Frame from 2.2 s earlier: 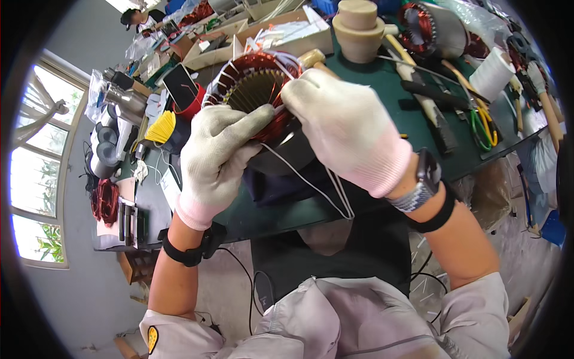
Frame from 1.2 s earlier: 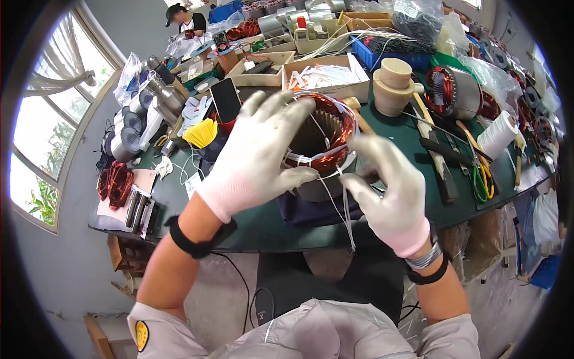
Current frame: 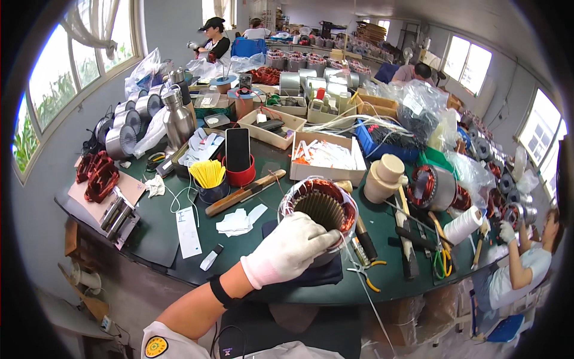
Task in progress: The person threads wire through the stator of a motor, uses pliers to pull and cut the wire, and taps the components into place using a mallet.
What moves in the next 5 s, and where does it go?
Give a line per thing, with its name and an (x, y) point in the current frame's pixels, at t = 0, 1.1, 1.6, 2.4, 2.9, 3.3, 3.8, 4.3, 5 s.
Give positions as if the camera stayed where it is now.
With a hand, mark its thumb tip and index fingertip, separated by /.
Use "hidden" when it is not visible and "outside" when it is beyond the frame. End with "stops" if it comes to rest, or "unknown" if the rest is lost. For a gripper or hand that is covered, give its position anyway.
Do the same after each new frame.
white lacing cord: (370, 301) (344, 272) (345, 282) (339, 285) (317, 296) (315, 288) (327, 259) (328, 284) (329, 282)
left hand: (321, 253)/(339, 236) (314, 252)/(338, 236) (313, 253)/(338, 239) (315, 251)/(335, 238) (317, 252)/(331, 238) (317, 254)/(327, 239) (327, 239)/(322, 240) (304, 249)/(315, 231) (310, 250)/(325, 224)
right hand: outside/(402, 354) (356, 208)/(350, 211) (362, 240)/(354, 224) (369, 235)/(366, 220) (344, 245)/(333, 237) (345, 265)/(334, 274) (308, 283)/(308, 286) (334, 319)/(338, 300) (329, 260)/(334, 250)

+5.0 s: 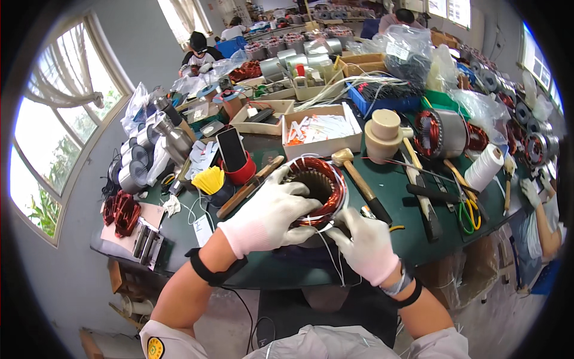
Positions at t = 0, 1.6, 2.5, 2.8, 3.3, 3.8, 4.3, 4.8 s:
motor stator with copper windings: (312, 195) (307, 196) (331, 223) (325, 216) (309, 198) (314, 197) (331, 212) (311, 193)
white lacing cord: (335, 260) (358, 288) (372, 275) (381, 265) (323, 241) (348, 237) (342, 237) (336, 238)
thin metal lacing needle: hidden hidden hidden hidden (374, 228) (395, 222) hidden hidden
left hand: (308, 231)/(317, 201) (316, 238)/(327, 217) (330, 267)/(339, 248) (328, 261)/(337, 246) (308, 243)/(316, 231) (329, 245)/(331, 228) (339, 252)/(342, 237) (330, 237)/(329, 216)
right hand: (331, 238)/(334, 225) (441, 313)/(442, 302) (377, 270)/(376, 269) (375, 284)/(366, 282) (371, 228)/(351, 243) (378, 224)/(376, 237) (412, 194)/(413, 223) (339, 275)/(338, 276)

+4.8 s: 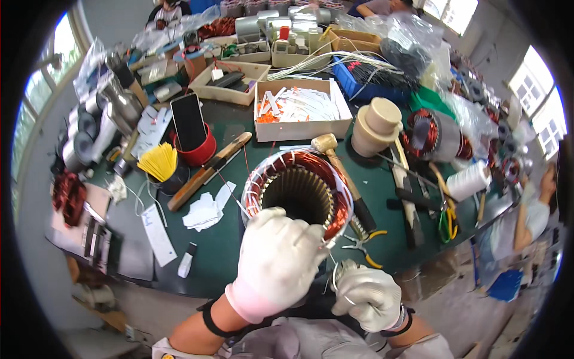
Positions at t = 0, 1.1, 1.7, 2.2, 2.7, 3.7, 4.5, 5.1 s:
motor stator with copper windings: (297, 199) (296, 205) (307, 210) (293, 207) (294, 212) (294, 209) (296, 212) (290, 213)
white lacing cord: (333, 265) (291, 254) (340, 307) (313, 285) (324, 248) (294, 315) (295, 290) (314, 264)
left hand: (318, 256)/(322, 234) (277, 255)/(285, 243) (284, 247)/(303, 198) (292, 246)/(304, 225) (295, 246)/(311, 226) (291, 252)/(311, 232) (283, 246)/(291, 232) (262, 242)/(271, 224)
right hand: (339, 313)/(336, 309) (308, 288)/(303, 261) (312, 284)/(312, 211) (328, 282)/(328, 255) (390, 307)/(383, 309) (340, 302)/(309, 280) (327, 290)/(324, 278) (370, 157)/(347, 143)

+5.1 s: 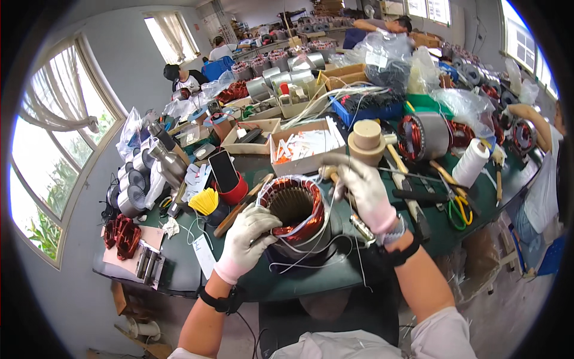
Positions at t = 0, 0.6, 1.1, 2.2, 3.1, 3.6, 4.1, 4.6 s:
motor stator with copper windings: (294, 217) (296, 216) (297, 213) (294, 214) (300, 214) (310, 225) (310, 224) (304, 220)
white lacing cord: (318, 256) (291, 280) (293, 281) (303, 261) (379, 293) (372, 282) (357, 257) hidden
left hand: (277, 241)/(280, 225) (286, 240)/(288, 224) (289, 241)/(299, 207) (293, 240)/(292, 209) (314, 258)/(312, 246) (301, 256)/(305, 250) (316, 261)/(314, 254) (308, 252)/(309, 244)
right hand: (337, 165)/(323, 160) (326, 256)/(323, 249) (310, 253)/(316, 242) (304, 287)/(310, 254) (447, 301)/(446, 295) (370, 268)/(370, 287) (358, 267)/(361, 279) (353, 259)/(336, 242)

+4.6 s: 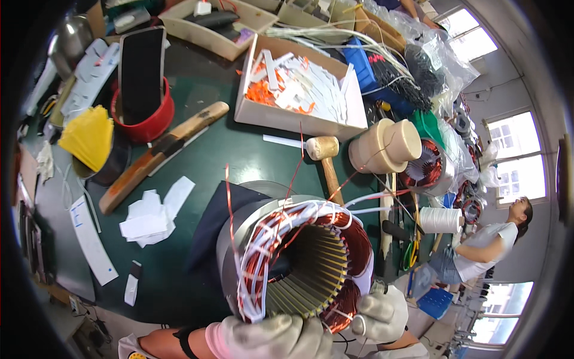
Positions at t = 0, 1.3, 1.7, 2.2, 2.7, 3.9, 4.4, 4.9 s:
white lacing cord: hidden hidden hidden hidden (348, 326) outside (334, 357) (333, 350)
thin metal lacing needle: hidden hidden hidden hidden hidden (394, 345) (373, 353) (353, 358)
left hand: (317, 345)/(322, 337) (324, 356)/(324, 338) outside/(327, 338) (322, 351)/(323, 338) (333, 329)/(336, 314) (301, 316)/(314, 305) (327, 352)/(337, 340) (318, 326)/(324, 302)
right hand: (344, 325)/(345, 320) (347, 327)/(347, 319) (351, 317)/(348, 312) (339, 331)/(341, 325) (332, 327)/(340, 326) (407, 356)/(372, 344) (424, 327)/(399, 333) (401, 349)/(364, 345)

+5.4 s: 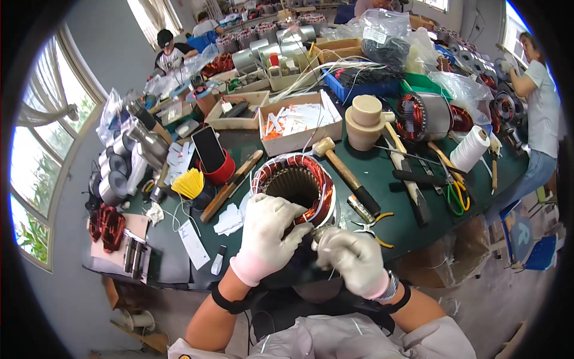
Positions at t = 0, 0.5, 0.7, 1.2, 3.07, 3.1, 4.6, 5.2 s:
white lacing cord: (316, 235) (293, 275) (301, 261) (306, 286) (306, 212) (304, 218) (289, 262) (315, 266)
thin metal lacing needle: (335, 267) (317, 238) hidden hidden hidden hidden hidden hidden
left hand: (306, 230)/(303, 215) (285, 228)/(285, 211) (286, 228)/(288, 209) (285, 221)/(284, 172) (294, 237)/(310, 221) (294, 239)/(309, 223) (286, 227)/(285, 209) (285, 229)/(290, 201)
right hand: (325, 254)/(319, 258) (329, 253)/(328, 237) (313, 247)/(313, 235) (301, 230)/(298, 187) (318, 235)/(307, 234) (320, 233)/(308, 234) (296, 309)/(297, 295) (303, 245)/(307, 232)

